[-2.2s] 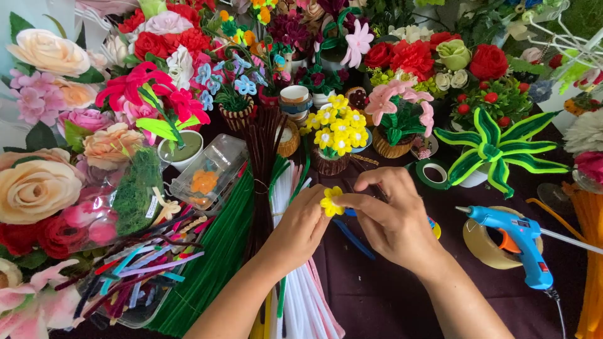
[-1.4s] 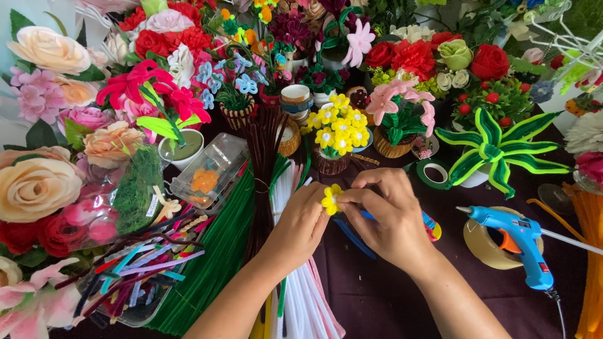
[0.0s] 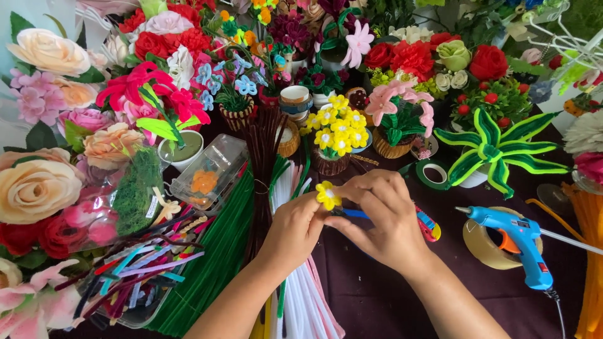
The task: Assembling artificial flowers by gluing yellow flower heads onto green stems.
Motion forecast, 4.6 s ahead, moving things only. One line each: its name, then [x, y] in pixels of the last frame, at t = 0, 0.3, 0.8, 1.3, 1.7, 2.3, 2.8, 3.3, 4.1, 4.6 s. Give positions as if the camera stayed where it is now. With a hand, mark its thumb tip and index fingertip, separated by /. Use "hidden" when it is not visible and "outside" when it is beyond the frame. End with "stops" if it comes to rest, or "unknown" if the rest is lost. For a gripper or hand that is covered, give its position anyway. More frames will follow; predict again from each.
yellow pipe-cleaner flower with green stem: [328, 195] [330, 193] [332, 195] [343, 217] [346, 213] [341, 211] [342, 212] [313, 174] [283, 164] [275, 165]
left hand: [324, 207]/[327, 214] [328, 204]/[331, 211] [330, 205]/[335, 199] [332, 210]/[328, 236] [337, 206]/[315, 235] [333, 205]/[316, 233] [333, 202]/[328, 235] [311, 187]/[332, 183] [293, 174]/[301, 162] [279, 177]/[294, 170]
right hand: [326, 214]/[334, 192] [337, 199]/[337, 190] [343, 200]/[338, 196] [333, 237]/[323, 204] [338, 225]/[330, 216] [327, 251]/[331, 190] [330, 241]/[325, 199] [343, 193]/[336, 186] [312, 208]/[313, 207] [309, 214]/[306, 218]

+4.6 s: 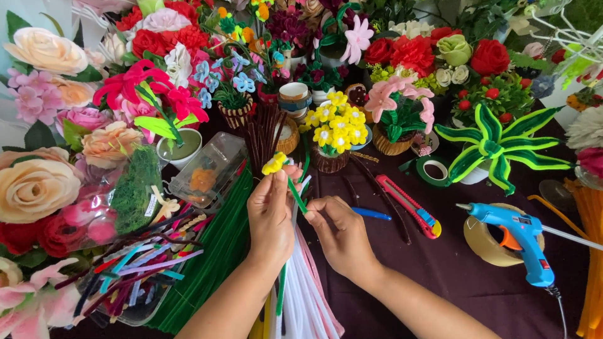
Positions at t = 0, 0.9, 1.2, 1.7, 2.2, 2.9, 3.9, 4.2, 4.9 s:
yellow pipe-cleaner flower with green stem: [274, 164] [271, 165] [272, 167] [283, 169] [285, 168] [320, 205] stops
long yellow pipe cleaner: hidden hidden hidden hidden hidden hidden hidden [384, 157] [177, 161]
left hand: [279, 176]/[294, 169] [279, 178]/[297, 174] [280, 180]/[299, 175] [298, 179]/[310, 169] [302, 173]/[314, 163] [306, 192]/[316, 190] [316, 209]/[310, 213] [270, 159]/[318, 186] [177, 158]/[205, 147]
right hand: [309, 213]/[306, 216] [310, 214]/[303, 217] [306, 217]/[303, 220] [314, 209]/[311, 203] [314, 209]/[313, 206] [270, 319]/[277, 317] unknown

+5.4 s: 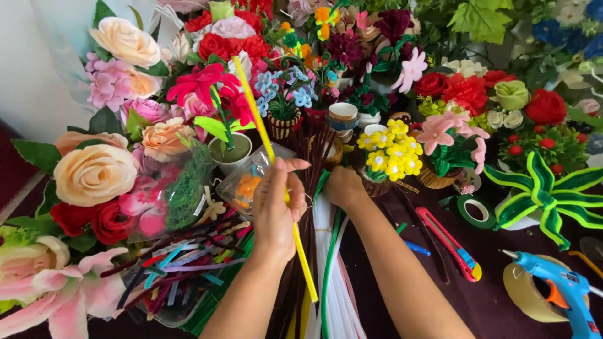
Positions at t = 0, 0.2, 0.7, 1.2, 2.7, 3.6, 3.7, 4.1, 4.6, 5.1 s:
yellow pipe-cleaner flower with green stem: [348, 148] [348, 148] [344, 141] [339, 132] [358, 189] [390, 219] [379, 211] [364, 200] [347, 188] [381, 186]
long yellow pipe cleaner: [279, 174] [285, 172] [298, 177] [300, 184] [320, 193] [342, 213] [332, 209] [324, 205] [327, 218] [331, 223]
left hand: [277, 163]/[306, 164] [287, 164]/[315, 167] [302, 168]/[326, 171] [302, 169]/[325, 170] [360, 204]/[358, 192] [389, 233]/[390, 222] [384, 229]/[382, 213] [370, 212]/[366, 198] [355, 205]/[351, 186] [356, 195]/[357, 184]
right hand: [336, 182]/[335, 187] [338, 182]/[335, 184] [342, 176]/[337, 175] [347, 150]/[336, 144] [372, 240]/[362, 232] [378, 240]/[366, 226] [378, 237]/[365, 234] [375, 236]/[368, 243] [370, 239]/[366, 220] [412, 225]/[407, 221]

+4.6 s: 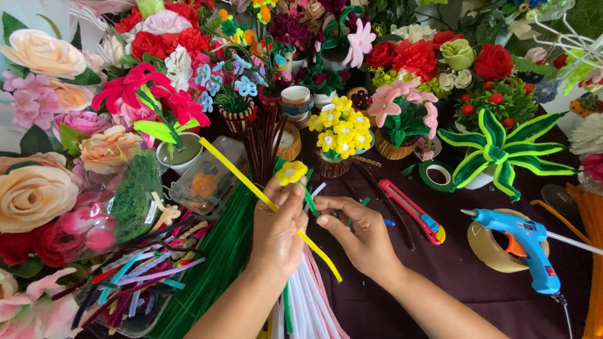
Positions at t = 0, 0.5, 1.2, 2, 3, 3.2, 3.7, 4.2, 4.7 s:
yellow pipe-cleaner flower with green stem: [352, 220] [352, 220] [339, 223] [365, 201] [365, 189] [342, 209] [345, 216] [352, 211] [380, 216]
yellow pipe-cleaner flower with green stem: [291, 173] [329, 166] [325, 218] [340, 178] [348, 166] [326, 180] [341, 174] [344, 181] [348, 191]
long yellow pipe cleaner: [273, 207] [276, 211] [286, 207] [302, 213] [304, 221] [317, 240] stops
left hand: [297, 190]/[297, 170] [296, 179]/[299, 168] [265, 173]/[287, 164] [327, 205]/[333, 200] [342, 211]/[332, 189] [339, 213]/[323, 197] [328, 211]/[329, 206] [329, 208]/[325, 203] [339, 217]/[341, 212]
right hand: [319, 221]/[315, 202] [363, 201]/[357, 197] [354, 212]/[353, 210] [351, 212]/[342, 201] [354, 201]/[350, 188] [342, 209]/[334, 202] [351, 195]/[343, 186] [372, 183]/[366, 172] [342, 228]/[333, 208]

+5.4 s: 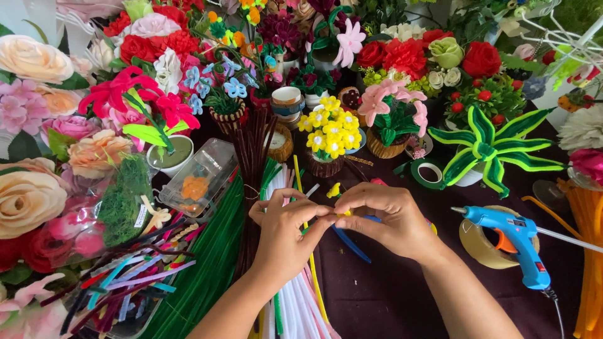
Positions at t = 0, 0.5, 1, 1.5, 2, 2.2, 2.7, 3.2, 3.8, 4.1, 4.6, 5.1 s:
yellow pipe-cleaner flower with green stem: [343, 214] [348, 220] [340, 213] [334, 206] [331, 206] [329, 205] [332, 211] [330, 205] [338, 212] [329, 209] stops
left hand: [332, 217]/[336, 214] [335, 226]/[341, 222] [332, 219]/[338, 227] [333, 213]/[336, 216] [329, 210]/[327, 223] [327, 211]/[326, 223] [332, 216]/[330, 224] [324, 209]/[323, 210] [331, 216]/[328, 214] [327, 218]/[333, 200] [326, 214]/[329, 198] [331, 215]/[333, 201]
right hand: [339, 226]/[334, 213] [341, 232]/[336, 224] [340, 233]/[333, 196] [337, 218]/[334, 203] [341, 211]/[336, 205] [341, 209]/[335, 209] [343, 212]/[337, 213] [346, 204]/[336, 212] [344, 202]/[336, 206] [341, 207]/[334, 208] [339, 207]/[329, 209] [341, 206]/[337, 200]

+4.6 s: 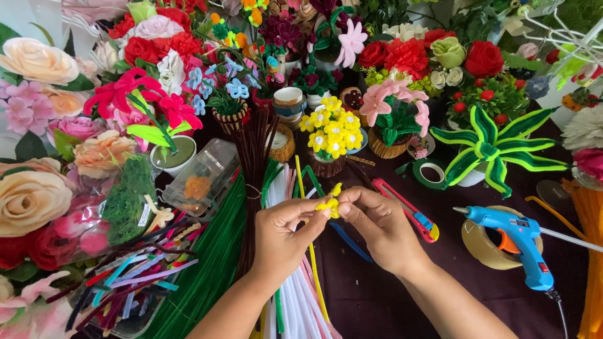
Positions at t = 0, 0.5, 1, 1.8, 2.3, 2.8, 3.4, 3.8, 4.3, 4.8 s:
right hand: [340, 207]/[330, 209] [341, 206]/[338, 201] [342, 200]/[335, 207] [339, 202]/[331, 208] [336, 203]/[336, 207] [341, 203]/[334, 208] [339, 202]/[332, 206] [338, 202]/[337, 207] [337, 201]/[334, 210] [334, 205]/[322, 199]

